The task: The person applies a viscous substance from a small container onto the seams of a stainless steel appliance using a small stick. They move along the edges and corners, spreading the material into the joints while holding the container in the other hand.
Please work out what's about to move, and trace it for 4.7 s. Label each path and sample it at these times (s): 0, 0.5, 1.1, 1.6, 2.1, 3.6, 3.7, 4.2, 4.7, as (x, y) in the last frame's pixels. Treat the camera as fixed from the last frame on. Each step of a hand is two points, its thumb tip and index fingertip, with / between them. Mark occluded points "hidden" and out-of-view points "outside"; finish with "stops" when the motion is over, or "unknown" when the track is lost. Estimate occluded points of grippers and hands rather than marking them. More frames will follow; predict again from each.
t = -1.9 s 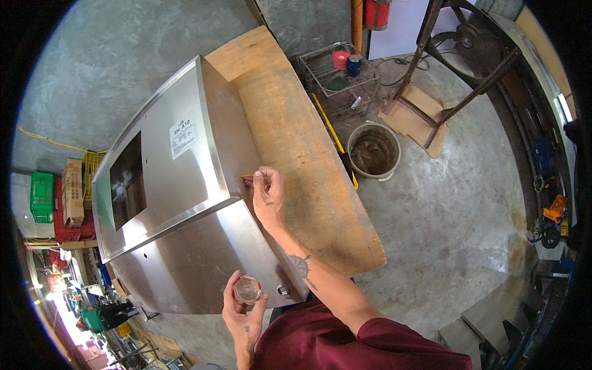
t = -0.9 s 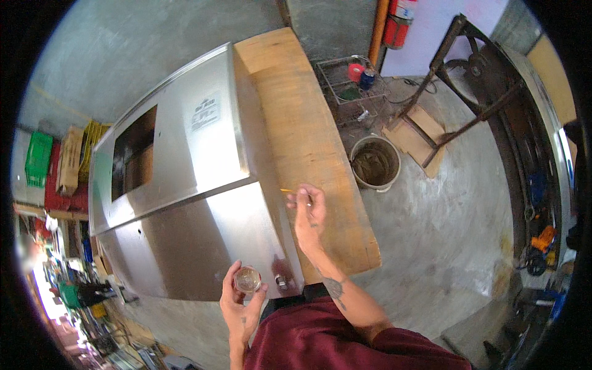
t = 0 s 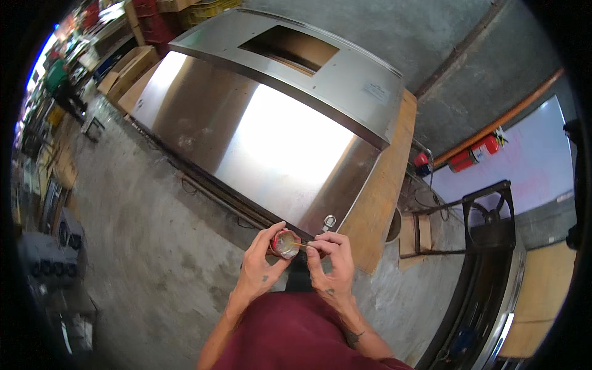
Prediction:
small red-rimmed container of paste: (285, 243) (330, 251) (302, 276) (295, 283) (295, 281) hidden (294, 281) stops
thin wooden applicator stick: (301, 245) (344, 242) (329, 227) stops
left hand: (291, 255)/(282, 224) (335, 258)/(324, 232) (316, 277)/(288, 264) (309, 282)/(280, 271) (309, 281)/(280, 269) unknown
right hand: (308, 250)/(312, 244) (351, 247)/(354, 239) (332, 230)/(334, 226) stops

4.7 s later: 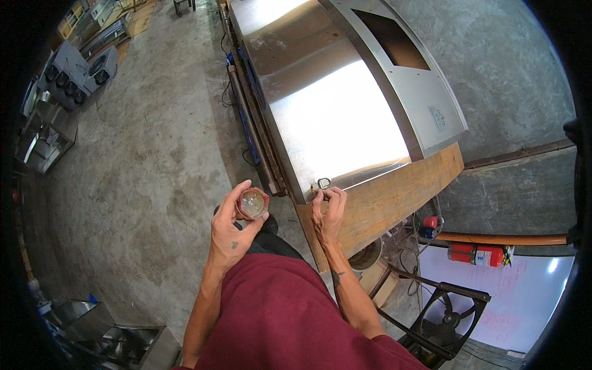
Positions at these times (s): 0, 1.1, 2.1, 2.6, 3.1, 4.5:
small red-rimmed container of paste: (252, 203) (253, 205) (253, 205) (252, 206) (253, 203) (269, 207)
thin wooden applicator stick: (317, 190) (317, 190) (318, 190) (334, 182) (339, 183) (343, 179)
left hand: (263, 215)/(247, 181) (265, 217)/(250, 184) (265, 216)/(248, 182) (264, 216)/(248, 182) (264, 215)/(249, 181) (277, 220)/(266, 184)
right hand: (318, 194)/(323, 192) (320, 192)/(325, 191) (319, 194)/(325, 192) (332, 184)/(336, 182) (344, 190)/(347, 185) (350, 184)/(353, 182)

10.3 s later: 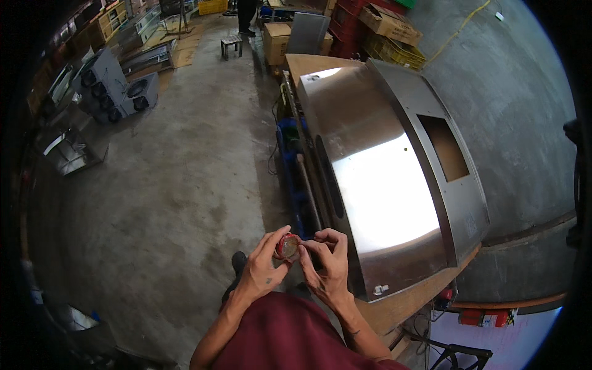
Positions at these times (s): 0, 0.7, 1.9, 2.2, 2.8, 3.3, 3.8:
small red-rimmed container of paste: (289, 248) (232, 154) (263, 71) stops
thin wooden applicator stick: (299, 244) (276, 124) (311, 86) stops
left hand: (291, 259)/(287, 227) (238, 165)/(232, 139) (269, 75)/(263, 65) stops
right hand: (301, 251)/(304, 242) (284, 128)/(287, 125) (311, 88)/(315, 86) stops

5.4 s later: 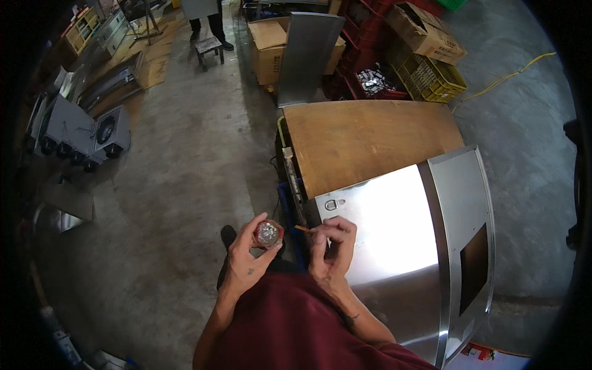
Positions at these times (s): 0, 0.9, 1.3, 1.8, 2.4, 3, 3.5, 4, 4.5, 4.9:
thin wooden applicator stick: (304, 229) (354, 206) (349, 204) (348, 204) (348, 205) (347, 204) (348, 203) (347, 203) (347, 203) (362, 207)
right hand: (317, 234)/(320, 230) (355, 213)/(358, 212) (352, 207)/(358, 205) (351, 206)/(355, 205) (350, 207)/(354, 205) (350, 206)/(354, 205) (349, 206)/(354, 204) (349, 205)/(353, 205) (350, 205)/(355, 205) (366, 211)/(369, 211)

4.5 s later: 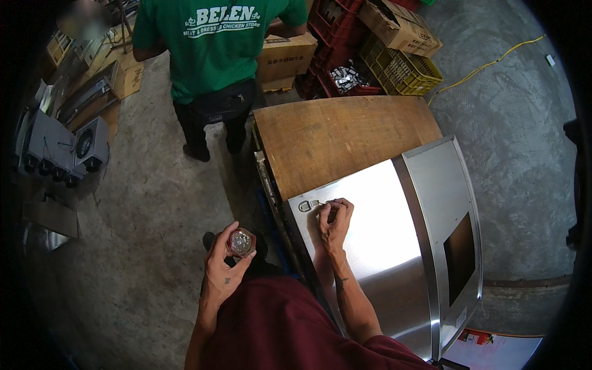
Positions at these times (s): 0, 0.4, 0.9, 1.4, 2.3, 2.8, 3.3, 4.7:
small red-rimmed container of paste: (241, 242) (243, 242) (268, 228) (291, 185) (335, 167) (327, 167) (329, 166) (334, 168)
thin wooden applicator stick: (323, 203) (338, 206) (300, 227) (303, 182) (407, 179) (415, 163) stops
left hand: (252, 254)/(236, 223) (254, 252)/(238, 222) (275, 241)/(269, 207) (290, 200)/(297, 167) (336, 181)/(343, 155) (331, 181)/(332, 157) (332, 180)/(334, 156) (338, 182)/(339, 158)
right hand: (326, 206)/(330, 205) (342, 210)/(345, 210) (310, 232)/(317, 226) (303, 190)/(312, 182) (408, 180)/(408, 181) (419, 166)/(421, 167) stops

